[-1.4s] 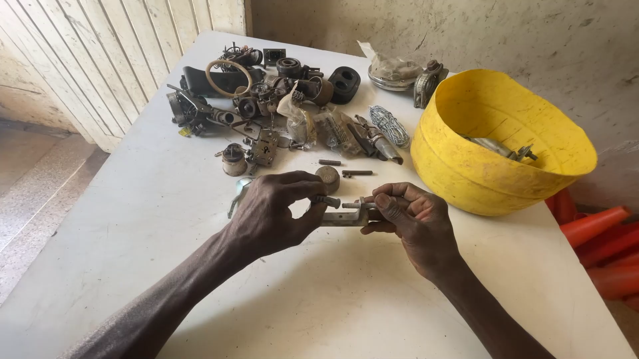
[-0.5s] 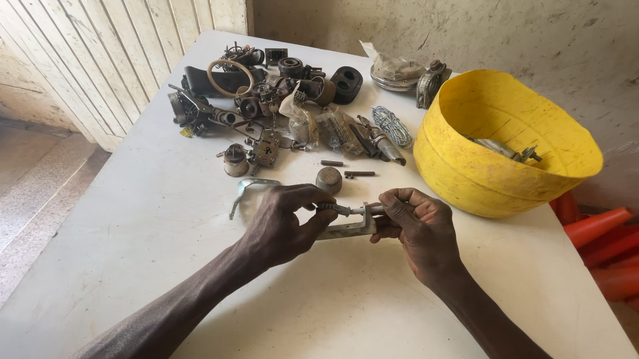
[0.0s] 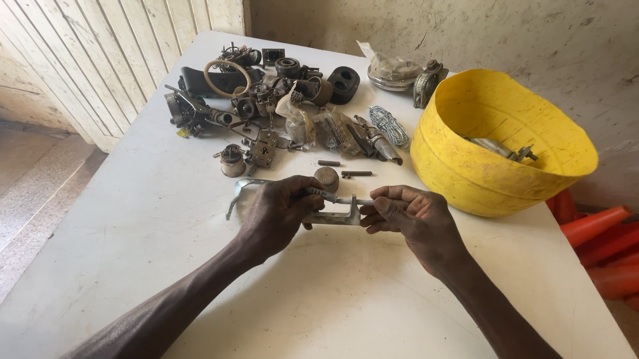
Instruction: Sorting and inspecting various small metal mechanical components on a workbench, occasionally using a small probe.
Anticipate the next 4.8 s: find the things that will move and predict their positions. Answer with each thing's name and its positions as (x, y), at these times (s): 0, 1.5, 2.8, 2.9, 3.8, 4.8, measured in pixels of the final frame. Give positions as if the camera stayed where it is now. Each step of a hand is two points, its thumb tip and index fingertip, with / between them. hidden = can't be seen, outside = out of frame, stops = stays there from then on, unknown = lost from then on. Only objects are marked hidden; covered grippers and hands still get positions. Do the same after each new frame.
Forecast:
metal U-shaped clamp with screw: (338, 216) (334, 215) (344, 228) (344, 229) (350, 235) (331, 218)
gray ribbed anchor sleeve: (323, 194) (318, 190) (331, 208) (331, 209) (339, 214) (320, 198)
left hand: (317, 198)/(321, 189) (315, 196)/(321, 189) (324, 209)/(336, 203) (324, 209)/(337, 201) (332, 216)/(336, 216) (312, 200)/(320, 190)
right hand: (375, 199)/(369, 197) (379, 204)/(379, 178) (372, 214)/(367, 210) (372, 213)/(366, 209) (373, 218)/(374, 213) (364, 209)/(362, 201)

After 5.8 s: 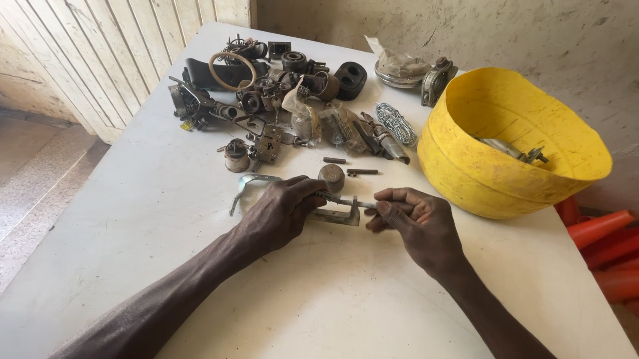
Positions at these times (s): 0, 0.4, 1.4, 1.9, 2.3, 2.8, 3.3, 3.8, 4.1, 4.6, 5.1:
metal U-shaped clamp with screw: (339, 215) (338, 213) (348, 224) (337, 229) (333, 227) (333, 219) (333, 217) (335, 215) (329, 209) (335, 216) (334, 217)
gray ribbed anchor sleeve: (329, 196) (327, 193) (341, 207) (334, 207) (331, 202) (329, 197) (329, 196) (331, 197) (325, 190) (331, 195) (331, 197)
left hand: (324, 198)/(332, 186) (319, 194)/(327, 180) (335, 212)/(343, 197) (327, 207)/(338, 194) (324, 201)/(334, 188) (320, 199)/(331, 186) (322, 198)/(330, 186) (323, 199)/(332, 187) (315, 194)/(321, 181) (323, 196)/(331, 186) (322, 199)/(331, 188)
right hand: (379, 204)/(374, 200) (380, 203)/(382, 190) (363, 222)/(361, 218) (362, 218)/(361, 219) (369, 222)/(365, 237) (369, 220)/(373, 209) (373, 208)/(367, 209) (376, 212)/(378, 207) (374, 214)/(382, 200) (377, 213)/(379, 210) (376, 200)/(368, 213)

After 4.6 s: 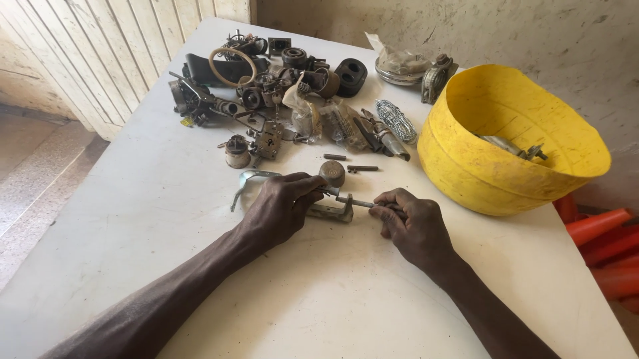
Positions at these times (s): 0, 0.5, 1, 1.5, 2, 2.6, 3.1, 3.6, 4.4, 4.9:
metal U-shaped clamp with screw: (334, 211) (334, 212) (335, 211) (334, 212) (335, 217) (332, 217) (336, 218) (334, 207) (345, 226) (366, 208)
gray ribbed anchor sleeve: (330, 190) (331, 192) (332, 193) (330, 191) (328, 201) (328, 199) (332, 203) (326, 196) (326, 187) (330, 192)
left hand: (323, 192)/(331, 181) (322, 194)/(331, 184) (325, 194)/(333, 182) (320, 193)/(329, 183) (301, 209)/(309, 205) (322, 197)/(323, 198) (326, 203)/(332, 198) (322, 200)/(332, 184) (321, 190)/(326, 179) (322, 198)/(336, 185)
right hand: (377, 209)/(378, 205) (376, 195)/(368, 209) (379, 211)/(378, 202) (370, 214)/(373, 212) (368, 216)/(371, 215) (366, 214)/(371, 212) (372, 213)/(377, 212) (374, 201)/(371, 213) (389, 187)/(379, 207) (422, 172)/(406, 189)

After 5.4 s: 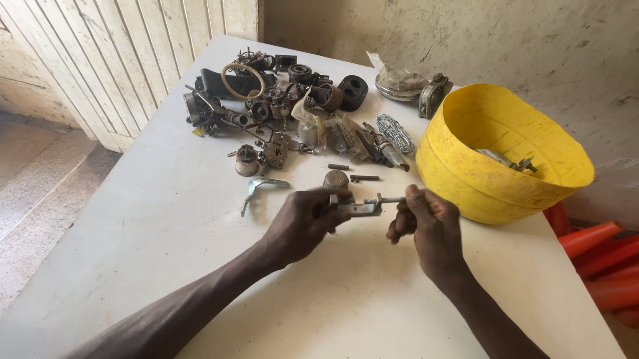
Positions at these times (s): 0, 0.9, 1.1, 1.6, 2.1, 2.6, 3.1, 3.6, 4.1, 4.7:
metal U-shaped clamp with screw: (359, 208) (347, 202) (354, 213) (354, 216) (449, 152) (497, 155) hidden hidden hidden hidden
gray ribbed anchor sleeve: (332, 200) (317, 185) (323, 192) (322, 194) (342, 198) (344, 214) (341, 209) (339, 209) stops
dark metal pin with knob: (365, 177) (365, 177) (365, 177) (365, 177) (365, 177) (365, 177) (365, 177) (362, 177) (341, 156) hidden
left hand: (354, 213)/(350, 195) (332, 190)/(335, 193) (341, 198)/(342, 201) (342, 201)/(342, 205) (338, 200)/(344, 204) (342, 211)/(348, 221) (334, 212)/(342, 204) (334, 209)/(341, 202) stops
right hand: (412, 187)/(398, 210) (390, 203)/(393, 182) (401, 199)/(385, 189) (398, 192)/(382, 192) (507, 153)/(488, 162) (525, 136)/(511, 148) (404, 176)/(395, 172) (369, 180)/(366, 175) (349, 160)/(343, 155) (385, 138)/(377, 131)

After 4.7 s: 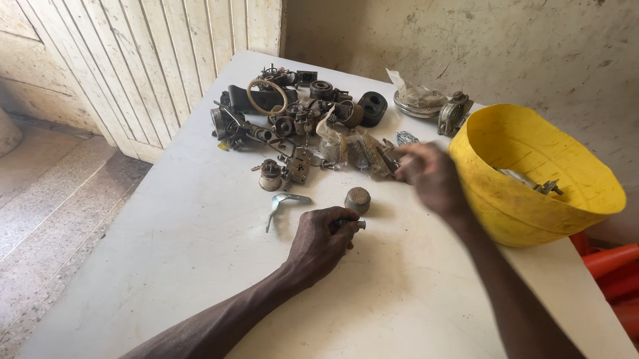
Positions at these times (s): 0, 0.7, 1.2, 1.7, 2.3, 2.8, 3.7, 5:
gray ribbed anchor sleeve: (355, 224) (349, 221) (356, 227) (355, 227) hidden hidden (335, 223) (335, 223)
round brass valve part: (270, 176) (270, 176) (270, 176) (270, 176) (270, 176) (270, 176) (277, 189) (267, 205)
left hand: (352, 228)/(357, 219) (344, 225)/(355, 223) (353, 228)/(359, 220) (354, 229)/(360, 221) (338, 212)/(329, 204) (347, 204)/(342, 179) (288, 191)/(298, 170) (302, 163)/(311, 167)
right hand: (406, 157)/(397, 149) (529, 155)/(530, 152) (325, 167)/(318, 164) (335, 183)/(336, 182) (381, 166)/(375, 161) (382, 232)/(383, 233) (369, 241)/(374, 250) (366, 245)/(368, 253)

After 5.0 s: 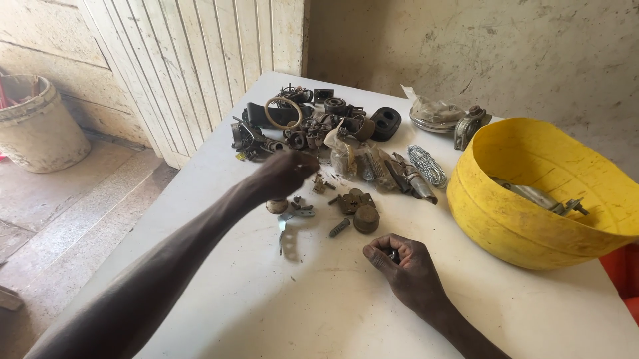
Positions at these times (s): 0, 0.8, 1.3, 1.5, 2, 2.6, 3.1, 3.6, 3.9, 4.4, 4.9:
small rusty metal fitting: (321, 184) (321, 184) (321, 184) (321, 184) (321, 184) (321, 184) (321, 184) (321, 184) (301, 198) hidden hidden
left hand: (311, 170)/(320, 174) (283, 191)/(294, 189) (274, 170)/(280, 167) (277, 171)/(283, 166) (282, 175)/(285, 169) (281, 176)/(278, 192) (283, 182)/(261, 195) (286, 176)/(288, 173) (288, 180)/(289, 175) (285, 181)/(290, 176) (277, 177)/(282, 173)
right hand: (365, 249)/(368, 258) (368, 232)/(367, 238) (303, 198)/(307, 197) (306, 197)/(305, 195) (297, 193)/(308, 197) (582, 119)/(576, 126) (519, 189)/(516, 194) (328, 201)/(320, 199) (310, 208)/(306, 201) (304, 199)/(306, 195) (295, 201)/(296, 192)

